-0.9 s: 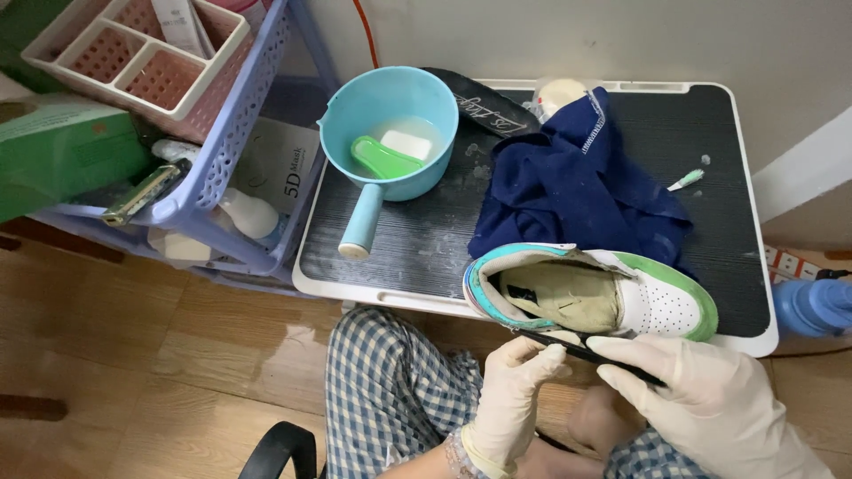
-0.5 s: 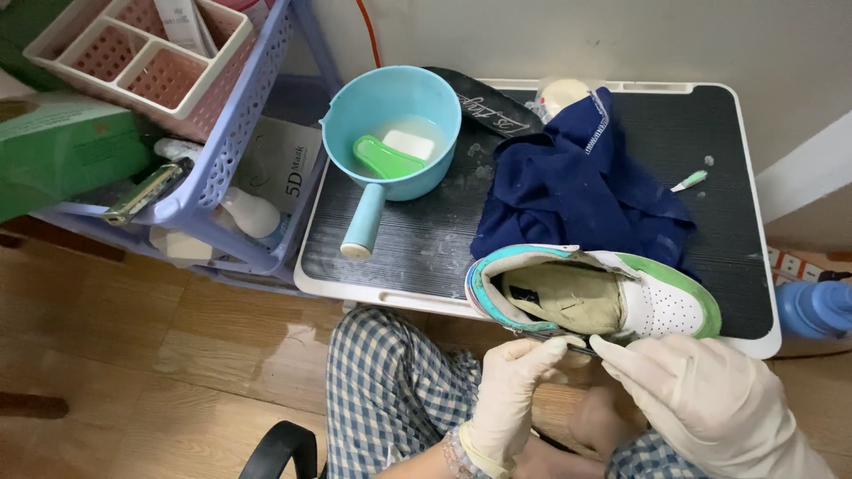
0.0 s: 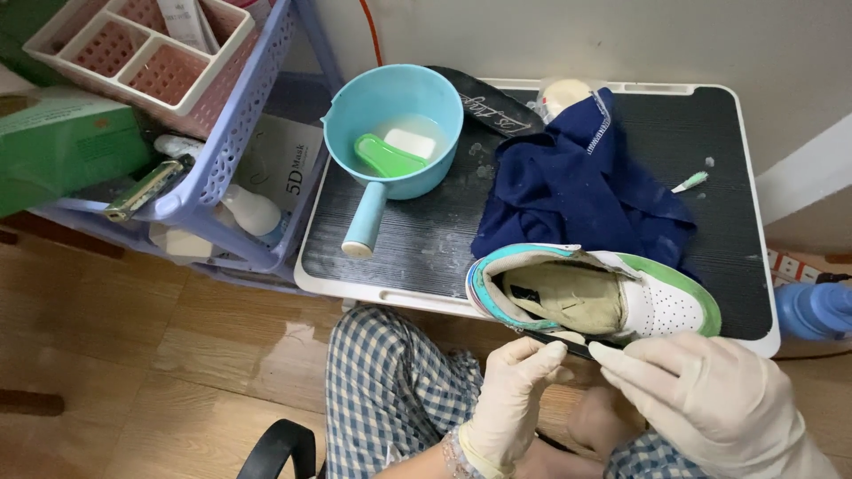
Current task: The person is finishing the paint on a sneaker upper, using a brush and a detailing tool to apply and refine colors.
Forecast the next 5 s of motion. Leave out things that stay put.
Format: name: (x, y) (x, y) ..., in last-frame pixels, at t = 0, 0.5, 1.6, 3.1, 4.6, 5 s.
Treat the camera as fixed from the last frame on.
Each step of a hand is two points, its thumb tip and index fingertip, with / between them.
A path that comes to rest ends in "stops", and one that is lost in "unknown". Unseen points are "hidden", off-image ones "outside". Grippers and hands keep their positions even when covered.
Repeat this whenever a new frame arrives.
thin black detailing tool: (586, 351) (596, 358) (597, 349) (596, 358) (597, 360) (596, 365)
right hand: (622, 374)/(600, 345) (613, 372)/(607, 343) (645, 369)/(609, 336) (628, 374)/(611, 349) (625, 381)/(623, 351) (632, 374)/(644, 427)

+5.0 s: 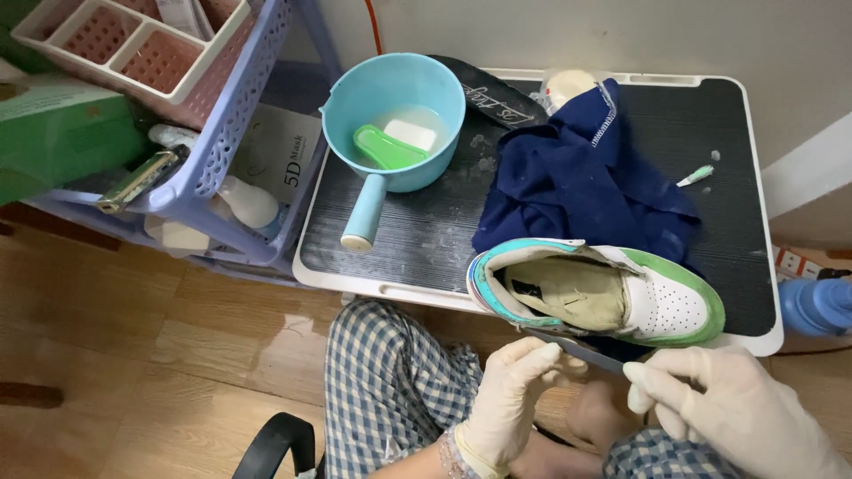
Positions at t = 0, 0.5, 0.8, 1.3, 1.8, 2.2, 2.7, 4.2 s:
thin black detailing tool: (596, 359) (589, 373) (597, 360) (597, 344) (597, 335) (597, 335) (597, 340) (604, 356)
left hand: (559, 346)/(570, 363) (556, 345)/(550, 373) (558, 343)/(563, 354) (570, 335)/(589, 357) (558, 322)/(576, 321) (561, 327)/(584, 343) (562, 320)/(585, 343) (573, 349)/(584, 365)
right hand: (632, 368)/(644, 420) (621, 398)/(640, 422) (624, 385)/(609, 371) (639, 386)/(616, 338) (625, 348)/(622, 317) (619, 347)/(605, 314) (625, 359)/(608, 324) (670, 388)/(632, 352)

